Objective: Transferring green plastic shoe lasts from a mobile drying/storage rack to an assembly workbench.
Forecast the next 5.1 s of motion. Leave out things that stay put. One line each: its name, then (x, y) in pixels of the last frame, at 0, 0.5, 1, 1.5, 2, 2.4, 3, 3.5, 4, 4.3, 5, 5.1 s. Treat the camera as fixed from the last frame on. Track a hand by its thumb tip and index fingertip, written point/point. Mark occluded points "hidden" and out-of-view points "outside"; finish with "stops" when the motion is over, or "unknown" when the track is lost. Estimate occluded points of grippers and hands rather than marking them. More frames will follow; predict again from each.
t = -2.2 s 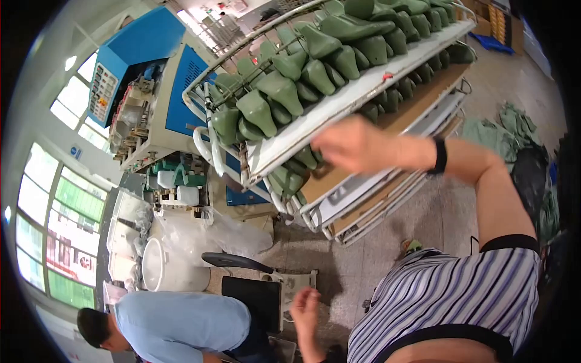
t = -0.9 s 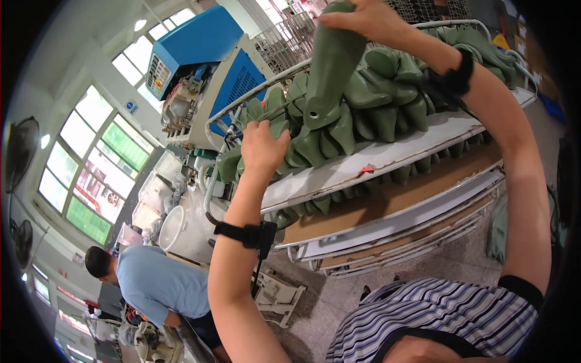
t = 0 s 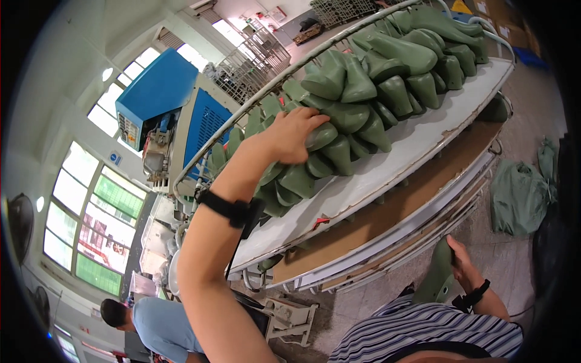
green plastic shoe last: (438, 272) (422, 264) (419, 271) (418, 277) (429, 270) (399, 248) (326, 299) (302, 320) (311, 344) (328, 331) (375, 279) (374, 278)
green plastic shoe last: (201, 225) (201, 225) (201, 225) (201, 225) (201, 225) (201, 225) (201, 225) (201, 225) (201, 225) (201, 225) (225, 221) (225, 223)
left hand: (305, 149)/(323, 126) (278, 115)/(261, 100) (326, 73)/(308, 82) (363, 100)/(361, 85) (404, 159)/(400, 135) (410, 283)/(402, 251) (329, 309)/(331, 277) (299, 315)/(305, 300) (312, 338)/(314, 316) (304, 314)/(296, 315) (226, 211)/(214, 205) (231, 215)/(219, 209)
right hand: (449, 235)/(442, 243) (431, 243)/(411, 254) (422, 256)/(402, 273) (420, 262)/(402, 278) (437, 261)/(414, 266) (406, 263)/(399, 229) (410, 42)/(426, 61) (408, 28)/(417, 33) (337, 338)/(316, 316) (335, 310)/(318, 318) (378, 274)/(367, 273) (377, 271)/(367, 272)

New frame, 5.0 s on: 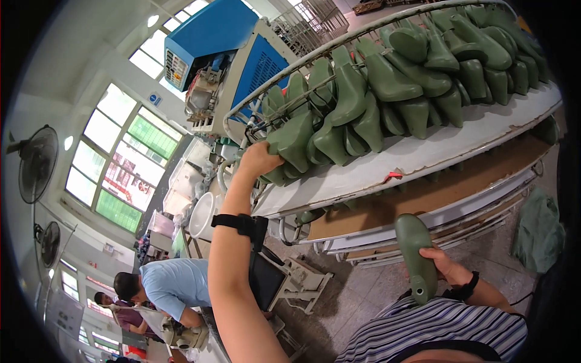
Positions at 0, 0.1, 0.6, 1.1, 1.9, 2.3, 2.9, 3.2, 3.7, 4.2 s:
green plastic shoe last: (416, 256) (415, 255) (409, 259) (407, 261) (417, 259) (394, 280) outside outside outside hidden
green plastic shoe last: hidden hidden hidden hidden (256, 151) (230, 275) outside outside hidden hidden
green plastic shoe last: (274, 163) (272, 166) (270, 163) (259, 135) (294, 116) (294, 116) hidden hidden hidden hidden
left hand: (278, 153)/(264, 146) (281, 158)/(268, 151) (267, 160)/(260, 153) (236, 137)/(251, 138) (246, 167)/(240, 153) (232, 306)/(236, 290) outside outside unknown
right hand: (419, 252)/(406, 249) (418, 249)/(406, 249) (412, 254)/(399, 255) (410, 254)/(399, 257) (420, 253)/(408, 259) (393, 276)/(385, 287) outside outside outside outside

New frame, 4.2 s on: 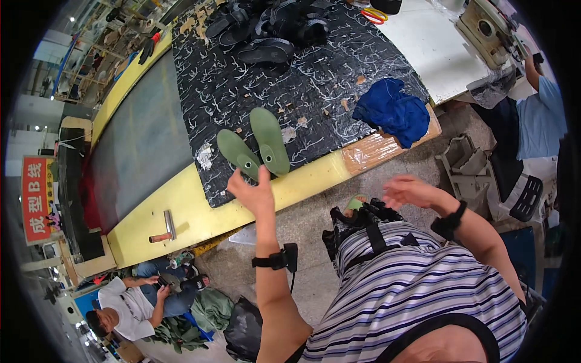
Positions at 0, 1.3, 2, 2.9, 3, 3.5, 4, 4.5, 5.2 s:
green plastic shoe last: hidden hidden hidden hidden hidden (483, 343) (460, 343) (446, 336) (440, 341)
left hand: (258, 168)/(240, 171) (395, 60)/(387, 58) (463, 221)/(468, 210) unknown
right hand: (392, 182)/(384, 190) (453, 279)/(445, 277) unknown

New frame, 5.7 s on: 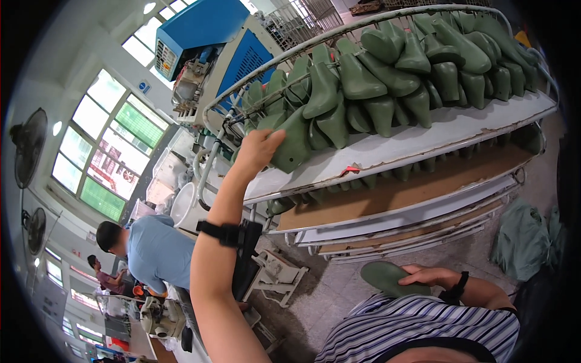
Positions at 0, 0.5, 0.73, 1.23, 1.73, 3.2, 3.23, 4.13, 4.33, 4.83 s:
green plastic shoe last: (392, 280) (362, 288) (325, 319) outside outside hidden hidden hidden hidden hidden
green plastic shoe last: (292, 143) (231, 276) (219, 337) outside outside hidden hidden hidden hidden hidden
green plastic shoe last: (271, 123) (271, 123) (271, 123) (271, 123) (271, 123) (271, 123) (271, 123) (271, 123) (267, 132) (257, 162)
left hand: (283, 135)/(276, 146) (216, 306)/(233, 292) (220, 358)/(226, 347) outside outside outside outside (243, 243)/(227, 223) (266, 152)/(251, 134) (225, 179)/(239, 171)
right hand: (398, 282)/(391, 278) (363, 286)/(359, 288) (319, 316)/(321, 319) outside outside outside outside (348, 295)/(348, 286) (355, 291)/(355, 284) (357, 284)/(352, 273)

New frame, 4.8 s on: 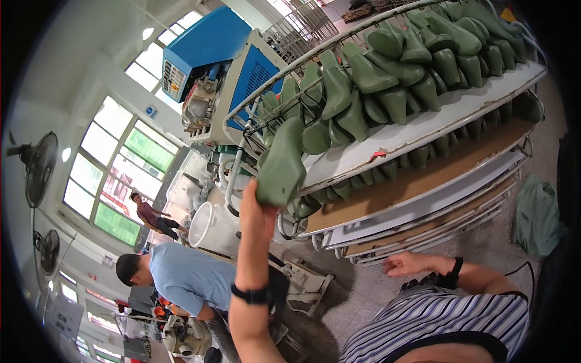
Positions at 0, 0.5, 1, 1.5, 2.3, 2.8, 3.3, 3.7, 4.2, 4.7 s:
green plastic shoe last: (281, 163) (354, 257) (414, 252) (406, 253) (322, 354) outside outside stops
green plastic shoe last: (352, 118) (352, 118) (352, 118) (345, 117) outside outside outside stops
left hand: (253, 181)/(265, 173) (328, 286)/(346, 286) (352, 141)/(339, 126) (347, 120)/(331, 113) outside outside outside unknown
right hand: (390, 275)/(382, 266) (370, 253)/(334, 262) (424, 245)/(405, 262) (412, 246)/(400, 265) (309, 344)/(318, 362) outside outside outside outside outside

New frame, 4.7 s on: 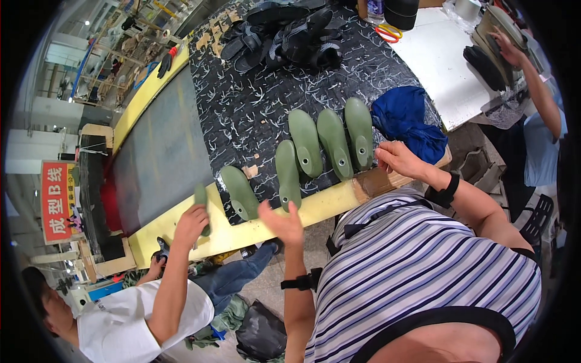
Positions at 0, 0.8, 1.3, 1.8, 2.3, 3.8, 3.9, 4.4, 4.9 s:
green plastic shoe last: (305, 142) (295, 144) (271, 162) hidden hidden hidden hidden hidden hidden
green plastic shoe last: (288, 174) (273, 147) (249, 165) hidden hidden hidden hidden hidden hidden
left hand: (286, 203)/(265, 201) (297, 167)/(280, 171) (273, 180)/(257, 185) (241, 190)/(232, 193) (381, 190)/(373, 178) (512, 244)/(515, 239) (520, 259)/(522, 259) unknown
right hand: (377, 150)/(381, 162) (382, 156)/(385, 162) (366, 160)/(369, 144) (414, 223)/(415, 220) (484, 262)/(485, 255) unknown

